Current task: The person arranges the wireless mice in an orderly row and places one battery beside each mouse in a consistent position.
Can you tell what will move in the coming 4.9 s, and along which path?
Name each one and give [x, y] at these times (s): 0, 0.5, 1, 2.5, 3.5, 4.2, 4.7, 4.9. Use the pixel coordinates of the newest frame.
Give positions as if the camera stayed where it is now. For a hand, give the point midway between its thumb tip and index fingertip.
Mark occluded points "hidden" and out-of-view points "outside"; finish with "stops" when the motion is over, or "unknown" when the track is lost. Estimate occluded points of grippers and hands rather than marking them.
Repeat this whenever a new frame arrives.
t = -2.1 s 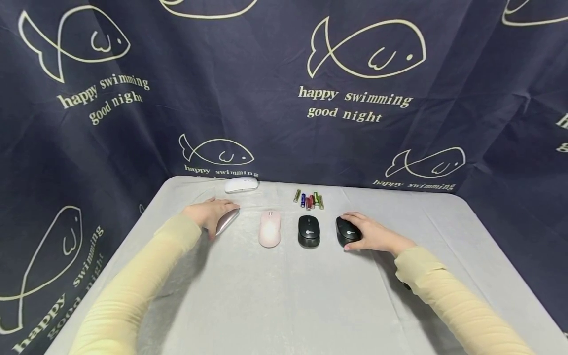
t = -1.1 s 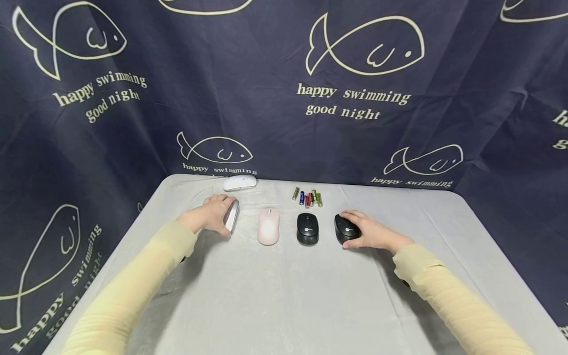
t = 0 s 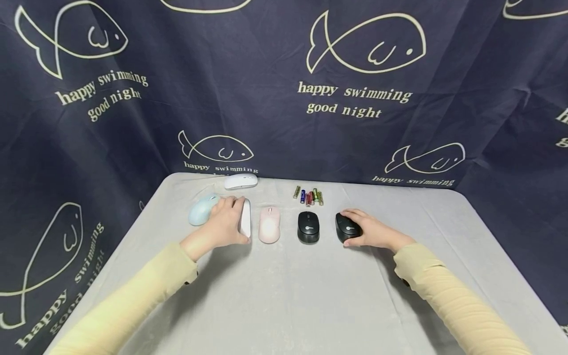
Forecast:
silver wireless mouse: [244, 219] [251, 229] [259, 245] [272, 270] stops
left hand: [251, 219] [259, 229] [267, 247] [282, 272] [274, 248] [254, 210] [237, 198] [231, 196]

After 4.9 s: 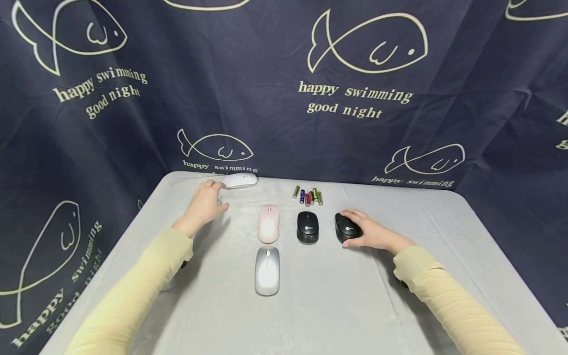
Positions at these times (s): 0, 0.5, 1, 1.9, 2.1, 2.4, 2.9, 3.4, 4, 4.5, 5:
light blue wireless mouse: [204, 209] [204, 209] [207, 209] [208, 207] [208, 207] [209, 206] [212, 209] [216, 214] [221, 217] [228, 218] [238, 220]
left hand: [231, 196] [221, 192] [216, 198] [215, 206] [215, 205] [217, 204] [218, 202] [224, 204] [230, 209] [239, 209] [251, 211]

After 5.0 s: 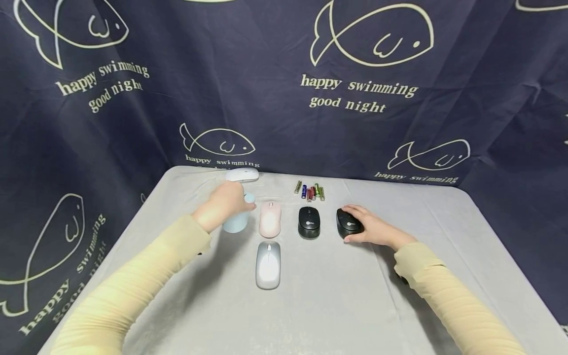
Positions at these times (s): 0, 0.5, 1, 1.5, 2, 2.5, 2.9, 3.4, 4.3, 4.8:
light blue wireless mouse: [239, 215] [253, 226] [267, 235] [280, 243] [291, 250] [299, 258] [300, 265] stops
left hand: [253, 206] [268, 218] [284, 226] [296, 233] [308, 241] [316, 248] [317, 254] [318, 253] [317, 264] [312, 272]

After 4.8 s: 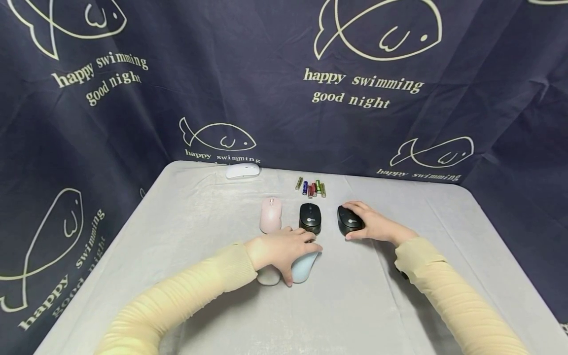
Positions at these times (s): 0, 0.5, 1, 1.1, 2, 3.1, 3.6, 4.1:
light blue wireless mouse: [304, 264] [304, 264] [308, 266] [309, 266] [317, 265] stops
left hand: [313, 269] [313, 269] [317, 268] [318, 268] [328, 265] [327, 267] [323, 252] [308, 214]

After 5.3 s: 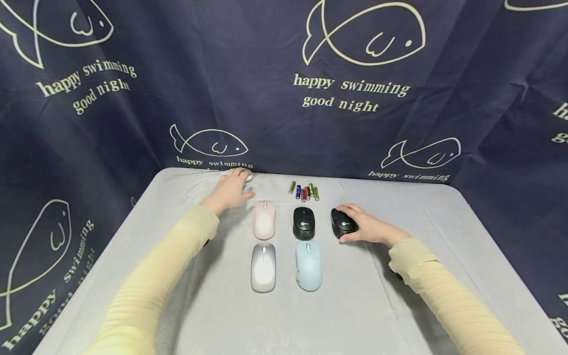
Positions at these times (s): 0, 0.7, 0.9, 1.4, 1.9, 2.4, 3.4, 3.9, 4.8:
left hand: [257, 182] [239, 181] [237, 182] [235, 181] [240, 175] [239, 176] [238, 178] [239, 179] [239, 174]

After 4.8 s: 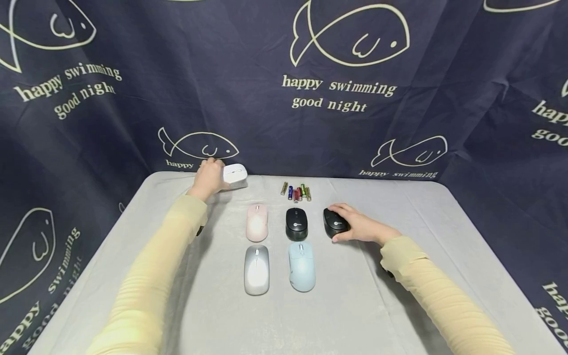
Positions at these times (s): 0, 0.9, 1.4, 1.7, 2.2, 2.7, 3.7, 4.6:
white wireless mouse: [233, 174] [238, 168] [247, 172] [254, 178] [260, 188] [271, 203] [303, 233] [331, 255]
left hand: [230, 176] [237, 174] [247, 180] [254, 185] [259, 197] [271, 213] [302, 241] [330, 262]

